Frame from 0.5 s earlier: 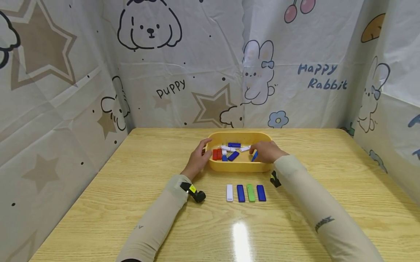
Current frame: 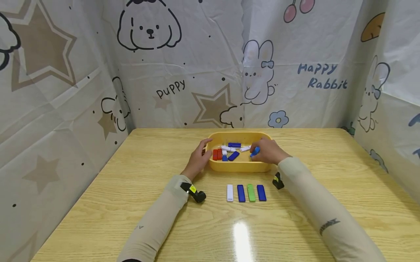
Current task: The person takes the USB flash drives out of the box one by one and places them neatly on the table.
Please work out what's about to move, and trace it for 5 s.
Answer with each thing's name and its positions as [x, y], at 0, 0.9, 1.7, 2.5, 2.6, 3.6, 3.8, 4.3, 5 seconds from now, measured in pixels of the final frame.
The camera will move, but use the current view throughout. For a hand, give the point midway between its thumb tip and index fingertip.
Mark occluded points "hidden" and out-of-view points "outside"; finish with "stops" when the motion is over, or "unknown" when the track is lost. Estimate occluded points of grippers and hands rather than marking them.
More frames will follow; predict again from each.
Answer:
light blue USB flash drive: [255, 151] [253, 145] [235, 161] [219, 188] [219, 189] [221, 193] stops
right hand: [244, 156] [243, 148] [227, 163] [211, 187] [211, 189] [213, 192] [213, 192] [213, 193] [212, 184]

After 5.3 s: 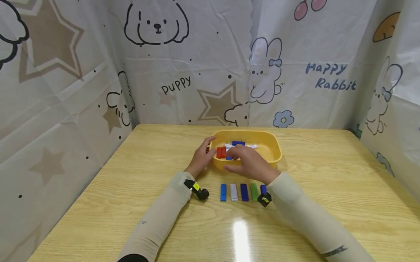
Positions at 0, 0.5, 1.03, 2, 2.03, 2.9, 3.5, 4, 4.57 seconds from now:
dark blue USB flash drive: [238, 154] [238, 154] [238, 154] [238, 155] [238, 154] [240, 153] [240, 147] [243, 142] [250, 150]
right hand: [220, 163] [225, 152] [227, 152] [230, 156] [230, 156] [230, 154] [230, 150] [232, 144] [239, 153]

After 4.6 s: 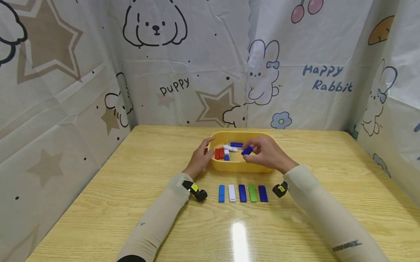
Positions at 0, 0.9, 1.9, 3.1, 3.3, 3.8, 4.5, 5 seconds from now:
dark blue USB flash drive: [247, 151] [261, 169] [274, 191] stops
right hand: [237, 154] [252, 173] [263, 190] [262, 192] [261, 192] [261, 192] [260, 191] [257, 187]

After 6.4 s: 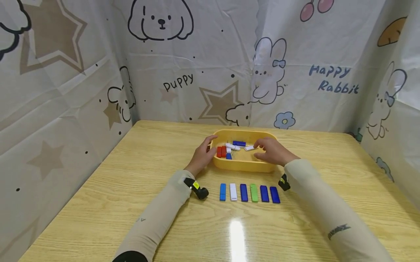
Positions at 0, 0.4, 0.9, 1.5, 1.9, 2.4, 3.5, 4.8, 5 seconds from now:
white USB flash drive: [250, 148] [250, 148] [248, 148] [252, 152] [254, 155] [254, 155] [255, 151] [270, 157] [273, 162]
right hand: [248, 151] [245, 151] [244, 152] [244, 155] [245, 156] [245, 157] [244, 154] [260, 159] [264, 163]

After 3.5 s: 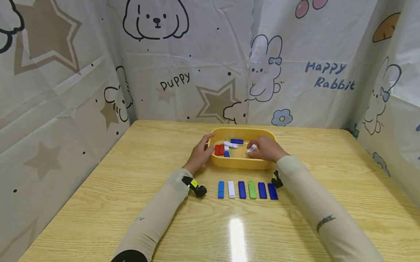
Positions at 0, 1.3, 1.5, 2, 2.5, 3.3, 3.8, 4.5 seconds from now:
white USB flash drive: [252, 148] [267, 154] [270, 159] [280, 169] [284, 184] [284, 190] stops
right hand: [242, 152] [257, 157] [261, 160] [270, 171] [273, 185] [272, 190] [271, 191] [267, 182]

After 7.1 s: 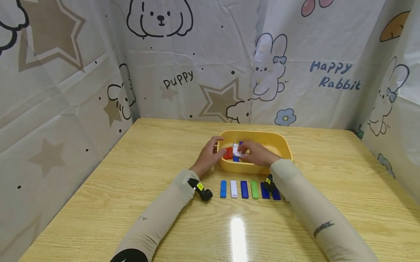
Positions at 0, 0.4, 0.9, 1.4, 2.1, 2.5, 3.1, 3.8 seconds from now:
white USB flash drive: [239, 154] [240, 157] [240, 149] [241, 146] [242, 139] [241, 138] [232, 173] [225, 214]
right hand: [234, 154] [236, 158] [236, 152] [234, 145] [234, 138] [234, 137] [225, 172] [219, 212]

